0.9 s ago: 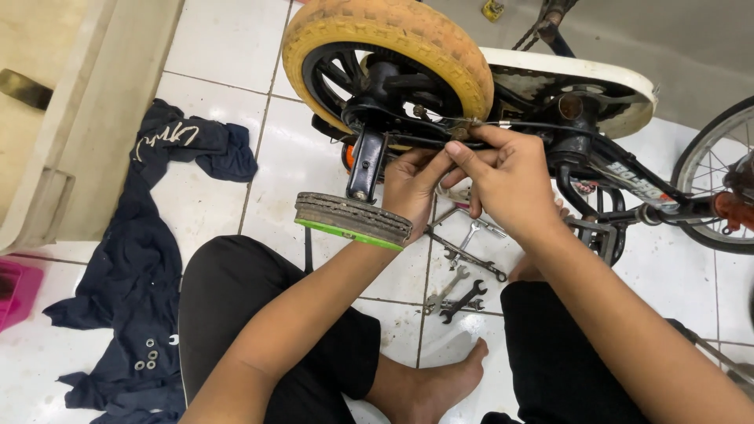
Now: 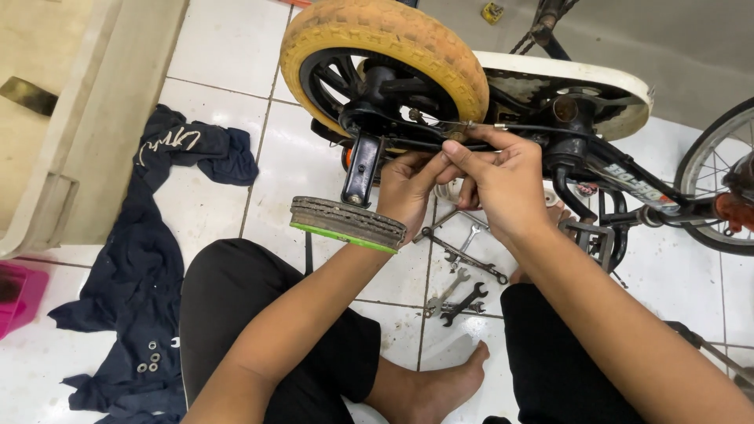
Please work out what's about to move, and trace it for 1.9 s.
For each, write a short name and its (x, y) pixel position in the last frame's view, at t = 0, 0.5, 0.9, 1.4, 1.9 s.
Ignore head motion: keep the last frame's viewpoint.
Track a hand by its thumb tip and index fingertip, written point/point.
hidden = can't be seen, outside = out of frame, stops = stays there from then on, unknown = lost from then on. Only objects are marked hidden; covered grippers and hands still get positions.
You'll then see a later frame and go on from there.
left hand: (452, 155)/(450, 152) (447, 156)/(448, 159) (436, 148)/(441, 153) (443, 151)/(442, 144) (443, 150)/(448, 142)

